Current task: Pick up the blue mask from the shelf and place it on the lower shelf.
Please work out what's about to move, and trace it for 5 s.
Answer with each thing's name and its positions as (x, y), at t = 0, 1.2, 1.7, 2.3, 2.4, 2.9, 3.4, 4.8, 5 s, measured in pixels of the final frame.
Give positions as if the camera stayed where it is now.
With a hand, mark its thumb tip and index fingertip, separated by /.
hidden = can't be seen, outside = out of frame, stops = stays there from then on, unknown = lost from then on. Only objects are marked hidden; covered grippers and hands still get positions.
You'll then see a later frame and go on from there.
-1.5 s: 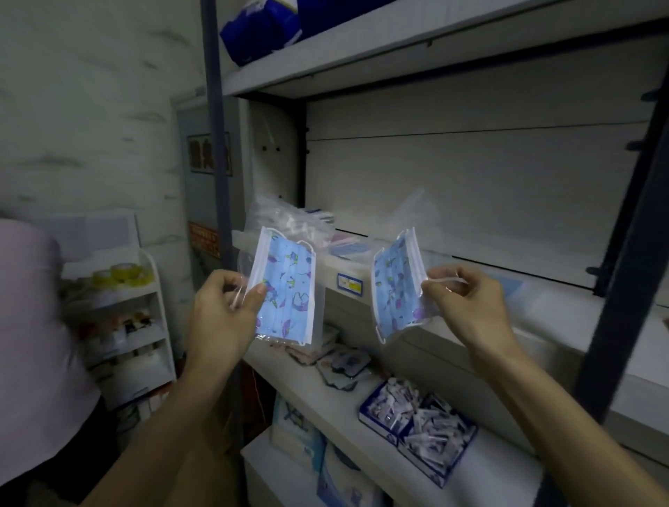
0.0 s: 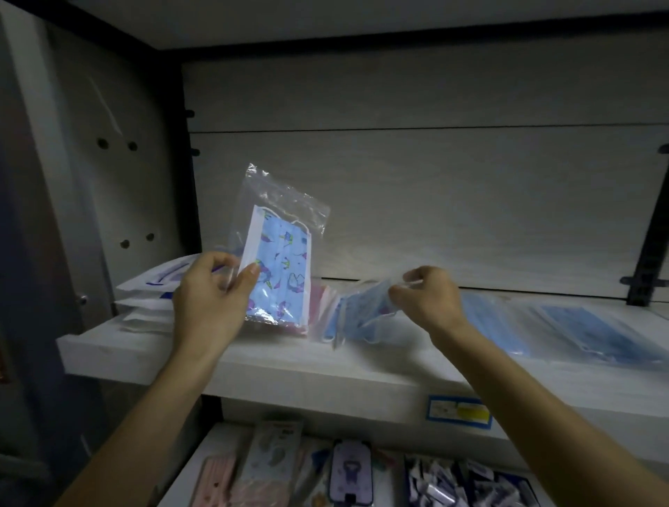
blue patterned mask in clear bag: (279, 267) (325, 273) (364, 304) (370, 323) (370, 323) (370, 323) hidden hidden hidden
blue patterned mask in clear bag: (362, 312) (375, 323) hidden hidden hidden hidden hidden hidden hidden
left hand: (259, 264)/(241, 265) (321, 270)/(305, 269) (352, 291)/(333, 284) (379, 293)/(364, 278) (402, 300)/(387, 284) outside outside outside outside
right hand: (393, 292)/(402, 278) (423, 284)/(435, 273) (445, 286)/(446, 275) (464, 296)/(470, 281) (483, 303)/(490, 287) outside unknown

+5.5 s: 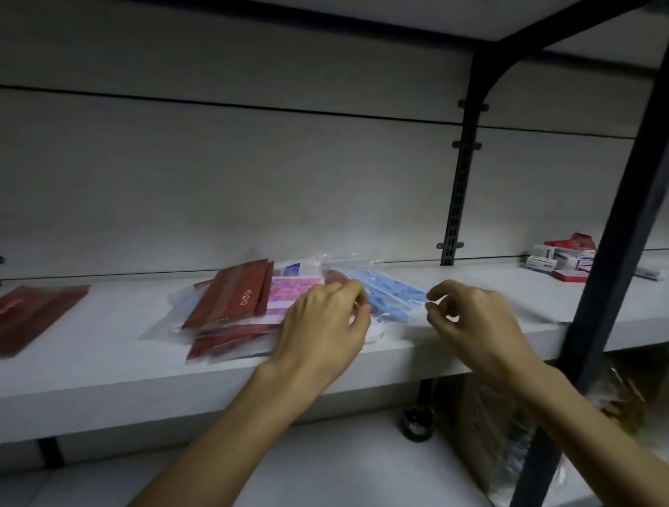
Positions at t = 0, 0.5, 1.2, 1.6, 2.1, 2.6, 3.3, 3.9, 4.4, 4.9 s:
blue patterned mask in clear bag: (380, 302) (380, 302) (380, 302) (380, 302) (386, 294) (386, 293) (381, 294) (390, 267) (338, 263) outside
blue patterned mask in clear bag: (392, 290) (392, 290) (419, 286) (428, 279) (429, 281) (430, 280) (428, 292) (439, 263) (416, 253) (220, 333)
left hand: (365, 300)/(365, 299) (378, 273)/(375, 271) (399, 290)/(382, 297) (404, 296)/(377, 299) (404, 295)/(378, 310) (393, 285)/(387, 270) (385, 282)/(378, 276) (401, 259)/(398, 260) (334, 285)/(339, 295) outside
right hand: (428, 303)/(425, 297) (427, 275)/(427, 273) (447, 276)/(446, 275) (460, 272)/(456, 269) (460, 274)/(458, 271) (462, 273)/(458, 269) (440, 297)/(448, 293) (463, 271)/(474, 267) (448, 261)/(445, 260) (286, 344)/(284, 346)

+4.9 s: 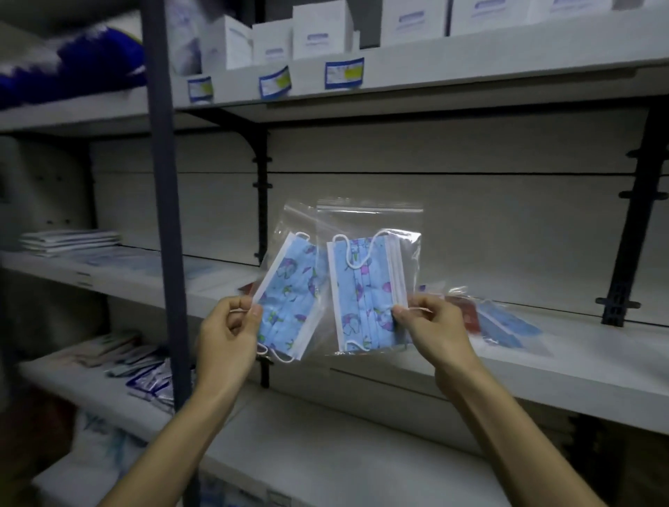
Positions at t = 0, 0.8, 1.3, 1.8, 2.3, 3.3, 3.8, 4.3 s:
blue patterned mask in clear bag: (290, 296) (66, 304) (20, 274) outside (5, 239) (51, 218) (68, 223) (91, 230)
blue patterned mask in clear bag: (366, 292) (137, 285) (83, 257) (68, 232) (90, 232) (102, 247) (98, 253) (98, 253)
left hand: (255, 305)/(257, 310) (27, 312)/(23, 318) outside outside outside (49, 213)/(46, 214) (70, 217)/(64, 218) (93, 225)/(90, 226)
right hand: (396, 305)/(394, 305) (163, 293)/(165, 293) (99, 260)/(107, 261) (84, 238)/(102, 235) (108, 236)/(121, 236) (117, 245)/(127, 245) (118, 239)/(135, 242) (135, 241)/(144, 243)

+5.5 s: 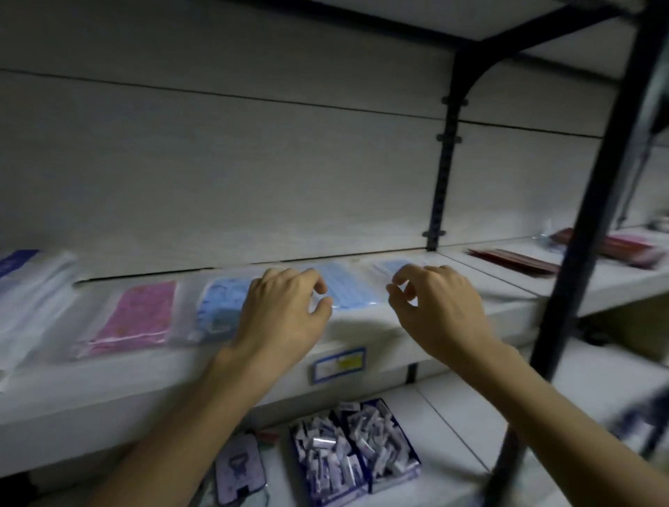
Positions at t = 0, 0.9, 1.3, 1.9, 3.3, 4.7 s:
blue patterned mask in clear bag: hidden hidden hidden (624, 240) (624, 240) (639, 217)
left hand: (333, 287)/(327, 279) outside outside (668, 250)/(659, 252) (657, 226)/(651, 229) (668, 243)/(636, 240)
right hand: (387, 279)/(390, 272) outside outside outside (628, 233)/(627, 236) (650, 226)/(643, 223)

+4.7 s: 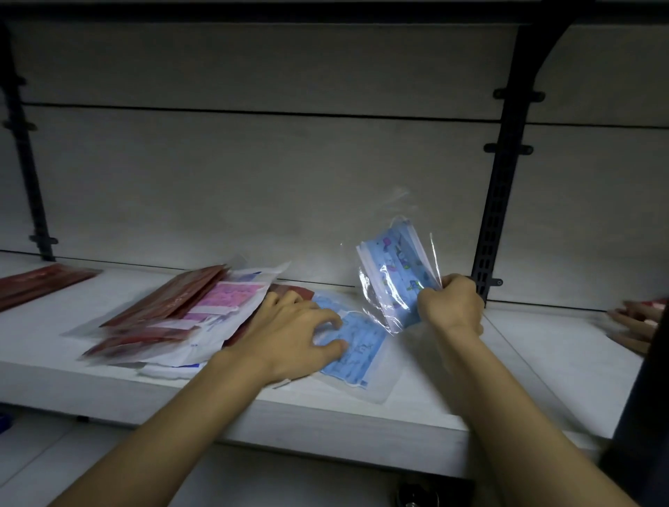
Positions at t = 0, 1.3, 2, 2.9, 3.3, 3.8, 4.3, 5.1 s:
light blue mask in clear bag: (353, 343) (363, 311) (143, 287) outside outside outside outside outside
blue patterned mask in clear bag: (397, 274) (445, 236) (279, 230) outside outside outside outside outside
left hand: (351, 340)/(345, 320) (330, 269)/(325, 283) (103, 251)/(108, 267) outside outside outside outside outside
right hand: (432, 301)/(429, 291) (454, 262)/(457, 272) (305, 256)/(301, 252) outside outside outside outside outside

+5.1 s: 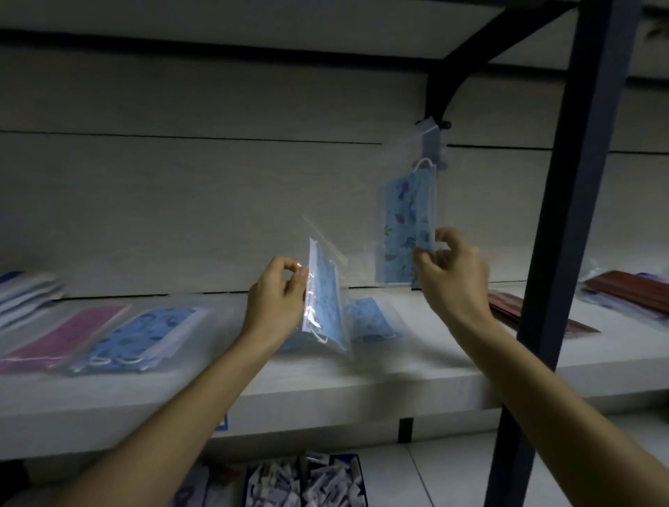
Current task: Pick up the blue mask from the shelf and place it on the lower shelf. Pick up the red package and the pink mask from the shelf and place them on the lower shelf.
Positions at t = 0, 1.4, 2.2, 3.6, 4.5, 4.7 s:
light blue mask in clear bag: (325, 296) (363, 328) stops
blue patterned mask in clear bag: (408, 225) (278, 238) (110, 291) hidden hidden hidden
left hand: (303, 268)/(302, 273) (172, 292)/(174, 293) outside/(4, 336) (121, 349)/(130, 352) outside outside
right hand: (418, 247)/(421, 234) (287, 262)/(285, 257) (112, 303)/(127, 289) (184, 338)/(205, 311) outside outside

